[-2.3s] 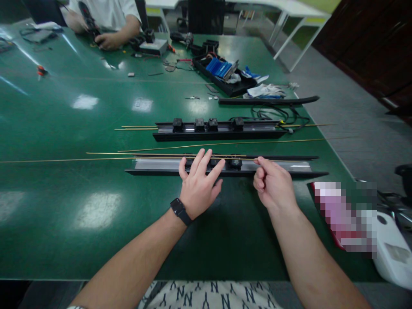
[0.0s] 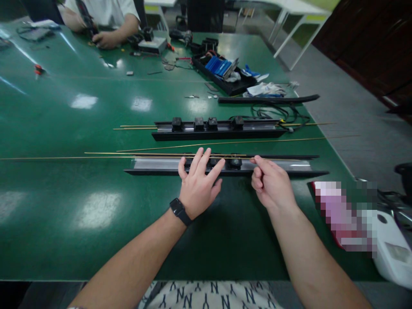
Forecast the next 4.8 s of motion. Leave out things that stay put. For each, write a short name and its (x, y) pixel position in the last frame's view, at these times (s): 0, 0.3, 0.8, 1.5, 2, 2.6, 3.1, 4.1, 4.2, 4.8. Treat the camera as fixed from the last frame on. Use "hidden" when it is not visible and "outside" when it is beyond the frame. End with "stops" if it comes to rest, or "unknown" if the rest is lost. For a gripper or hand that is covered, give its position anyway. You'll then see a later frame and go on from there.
long thin brass rod: (146, 157) (147, 157) (148, 158) (148, 158) (149, 157) (151, 158) stops

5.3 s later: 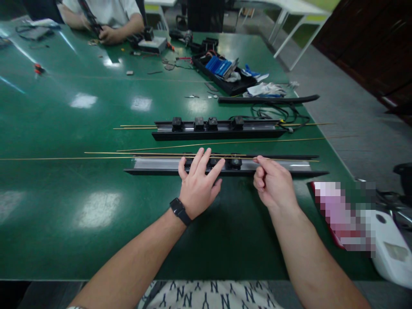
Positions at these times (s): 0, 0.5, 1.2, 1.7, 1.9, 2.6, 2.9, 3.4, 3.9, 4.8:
long thin brass rod: (156, 157) (158, 157) (158, 157) (161, 155) (160, 155) (162, 156) (164, 155) (167, 155) (166, 156) (162, 157)

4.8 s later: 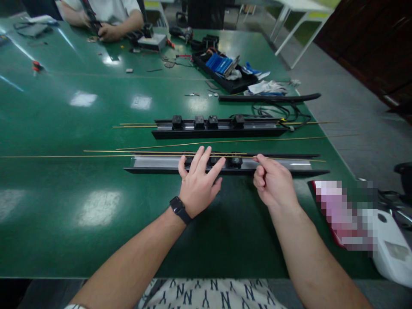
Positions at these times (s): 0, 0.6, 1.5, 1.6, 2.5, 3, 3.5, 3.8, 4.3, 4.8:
long thin brass rod: (162, 155) (163, 155) (163, 154) (163, 153) (168, 155) stops

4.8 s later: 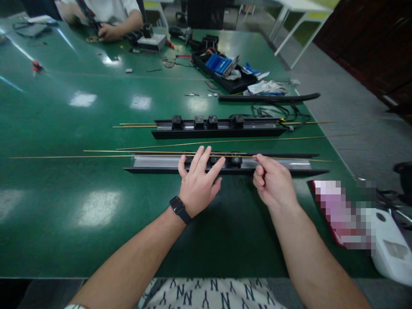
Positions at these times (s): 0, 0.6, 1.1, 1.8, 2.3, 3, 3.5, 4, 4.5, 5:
long thin brass rod: (170, 155) (171, 156) (171, 155) (175, 153) (176, 153) (176, 155) (177, 156) stops

